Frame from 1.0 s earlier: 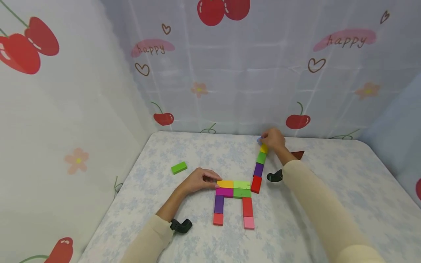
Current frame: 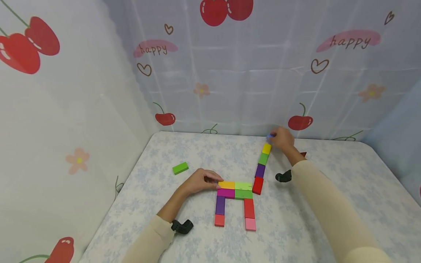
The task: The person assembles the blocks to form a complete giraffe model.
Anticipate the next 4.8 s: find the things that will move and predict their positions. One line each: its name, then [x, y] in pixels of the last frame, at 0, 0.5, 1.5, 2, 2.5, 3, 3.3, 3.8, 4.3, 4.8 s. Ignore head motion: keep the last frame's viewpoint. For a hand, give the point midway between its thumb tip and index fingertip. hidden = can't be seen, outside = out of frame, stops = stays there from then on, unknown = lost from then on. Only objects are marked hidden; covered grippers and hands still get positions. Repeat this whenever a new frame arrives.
right hand: [272, 137] [278, 139] [273, 140] [273, 141] [275, 138] [280, 141] [287, 141] [301, 142] [310, 148] [309, 155]

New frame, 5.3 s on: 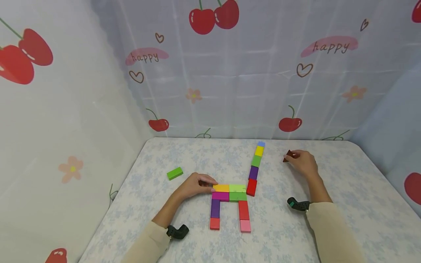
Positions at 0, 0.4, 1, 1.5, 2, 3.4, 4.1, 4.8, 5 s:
brown triangular block: [288, 156] [286, 154] [285, 155] [284, 156] [283, 155] [272, 147] stops
right hand: [291, 154] [288, 154] [289, 156] [288, 156] [286, 156] [277, 147] stops

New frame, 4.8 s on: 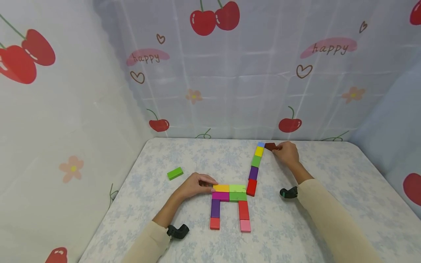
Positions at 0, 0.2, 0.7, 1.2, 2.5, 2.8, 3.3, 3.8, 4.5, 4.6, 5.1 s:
left hand: [218, 188] [218, 188] [217, 188] [217, 188] [218, 188] [217, 188] [218, 188] [218, 188] [194, 169] [190, 167] [181, 168]
right hand: [277, 149] [277, 149] [278, 150] [281, 156] [261, 182] [258, 185] stops

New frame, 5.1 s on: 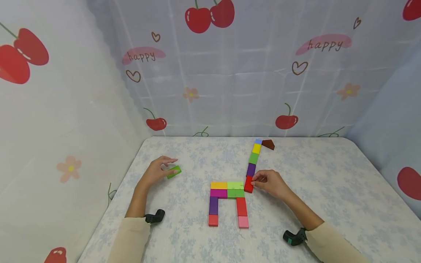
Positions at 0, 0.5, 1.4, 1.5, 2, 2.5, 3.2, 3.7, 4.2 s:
green rectangular block: [174, 172] [174, 171] [184, 177] [186, 178] [195, 184] [201, 187] stops
left hand: [179, 166] [179, 170] [187, 178] [188, 179] [196, 186] [202, 190] stops

